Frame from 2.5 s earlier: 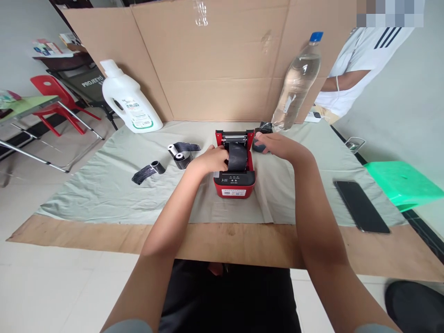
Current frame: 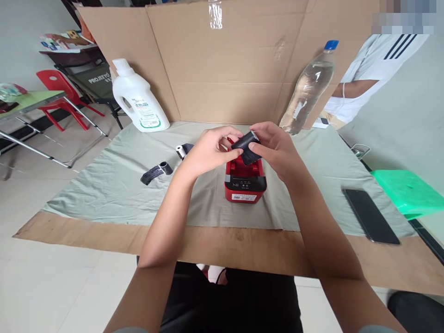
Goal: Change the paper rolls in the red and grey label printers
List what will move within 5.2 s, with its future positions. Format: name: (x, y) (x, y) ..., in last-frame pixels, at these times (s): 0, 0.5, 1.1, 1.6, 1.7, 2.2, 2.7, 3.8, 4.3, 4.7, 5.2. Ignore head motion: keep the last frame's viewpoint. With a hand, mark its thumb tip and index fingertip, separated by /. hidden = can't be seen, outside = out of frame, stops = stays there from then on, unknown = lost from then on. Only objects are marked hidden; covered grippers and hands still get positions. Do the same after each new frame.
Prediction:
black paper roll: (246, 142) (220, 137) (162, 151) hidden hidden hidden (172, 156) stops
black paper roll with long tail: (182, 151) (182, 151) (182, 151) (182, 151) (179, 150) (184, 121) (245, 165) (243, 169) hidden hidden hidden
thin metal spindle rod: hidden (243, 141) (243, 143) (244, 141) (244, 140) (256, 136) (270, 139) hidden hidden hidden hidden
left hand: (242, 152)/(245, 141) (221, 145)/(221, 136) (166, 158)/(164, 150) (179, 153)/(172, 147) (183, 152)/(176, 150) (193, 112)/(200, 111) (246, 167)/(252, 164) (233, 168)/(234, 174) (235, 159)/(235, 163) (232, 168)/(232, 165) (236, 153)/(234, 155)
right hand: (245, 146)/(251, 134) (235, 149)/(240, 135) (237, 148)/(244, 139) (240, 144)/(247, 135) (241, 144)/(248, 135) (249, 136)/(255, 131) (268, 127)/(270, 129) (258, 152)/(251, 145) (255, 172)/(255, 146) stops

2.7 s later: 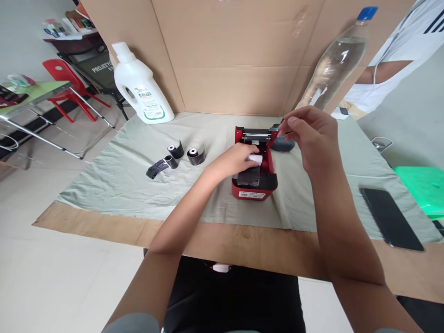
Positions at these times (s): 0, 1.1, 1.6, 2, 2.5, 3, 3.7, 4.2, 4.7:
left hand: (255, 163)/(262, 159) (242, 165)/(242, 171) (244, 154)/(243, 158) (240, 164)/(240, 161) (245, 147)/(243, 150) (245, 167)/(245, 155) (249, 164)/(247, 167) (251, 163)/(246, 166) (247, 148)/(243, 150)
right hand: (284, 118)/(286, 121) (269, 147)/(261, 139) (265, 169)/(265, 140) (266, 170)/(265, 139) (266, 166)/(265, 139) (264, 167)/(265, 139) (265, 163)/(265, 137) stops

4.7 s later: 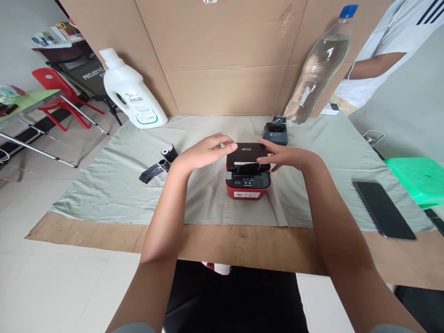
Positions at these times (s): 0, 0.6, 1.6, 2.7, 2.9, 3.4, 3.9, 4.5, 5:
red label printer: (248, 172) (247, 172) (239, 136) stops
grey label printer: (275, 132) (275, 132) (275, 132) (278, 153) (271, 172) (268, 182) stops
left hand: (238, 148)/(236, 151) (232, 170)/(230, 163) (233, 144)/(221, 132) (234, 177)/(232, 163) (235, 178)/(232, 163) (233, 185)/(234, 170) (248, 188)/(250, 170) stops
right hand: (256, 162)/(258, 138) (253, 166)/(250, 150) (249, 141)/(256, 124) (268, 165)/(291, 155) (260, 187)/(288, 173) (256, 192)/(281, 178) stops

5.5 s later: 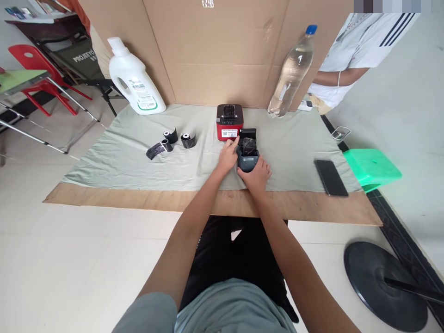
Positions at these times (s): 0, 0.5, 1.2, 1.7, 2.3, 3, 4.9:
black paper roll with white core: (248, 146) (248, 146) (248, 146) (248, 146) (249, 150) (247, 150) (184, 137)
left hand: (232, 153)/(239, 137) (240, 150)/(242, 145) (244, 153)/(250, 158) (244, 154)/(249, 160) (242, 154)/(246, 160) (235, 149)/(238, 153) (235, 142)/(234, 139)
right hand: (239, 168)/(260, 155) (239, 168)/(260, 156) (240, 167)/(258, 157) (242, 165)/(260, 154) (255, 149)/(251, 149) (252, 151)/(248, 150) (185, 140)/(178, 134)

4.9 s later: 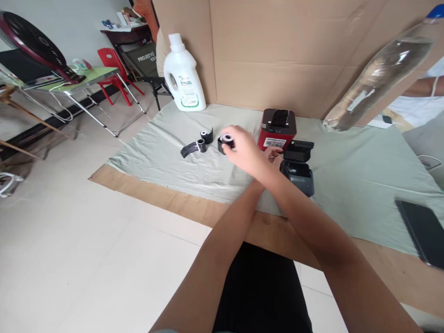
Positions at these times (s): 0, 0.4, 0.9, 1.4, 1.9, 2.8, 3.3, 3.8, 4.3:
thin black paper roll with loose tail: (201, 145) (201, 145) (201, 146) (252, 128) (302, 158) (293, 167) hidden hidden hidden
black paper roll with white core: (226, 142) (208, 155) stops
right hand: (226, 145)/(220, 137) (205, 159)/(204, 156) (202, 141)/(205, 141) (244, 129)/(246, 120) (301, 166)/(301, 164) (297, 171)/(293, 166) (304, 154)/(298, 147) (298, 174)/(303, 164) (292, 186)/(316, 170)

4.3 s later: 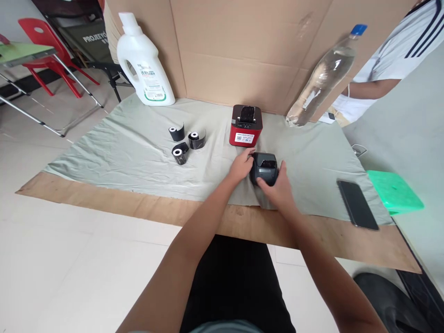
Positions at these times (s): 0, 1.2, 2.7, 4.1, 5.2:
red label printer: (246, 126) (246, 126) (252, 158) stops
grey label printer: (264, 169) (283, 134) stops
black paper roll with long tail: hidden hidden hidden (251, 141) (248, 155)
left hand: (251, 158)/(256, 149) (236, 136)/(236, 117) (233, 173)/(241, 159) (225, 166)/(235, 154) (234, 174)/(246, 169)
right hand: (260, 177)/(280, 160) (243, 140)/(255, 123) (251, 172)/(263, 156) (269, 127)/(267, 116) (251, 151)/(253, 156)

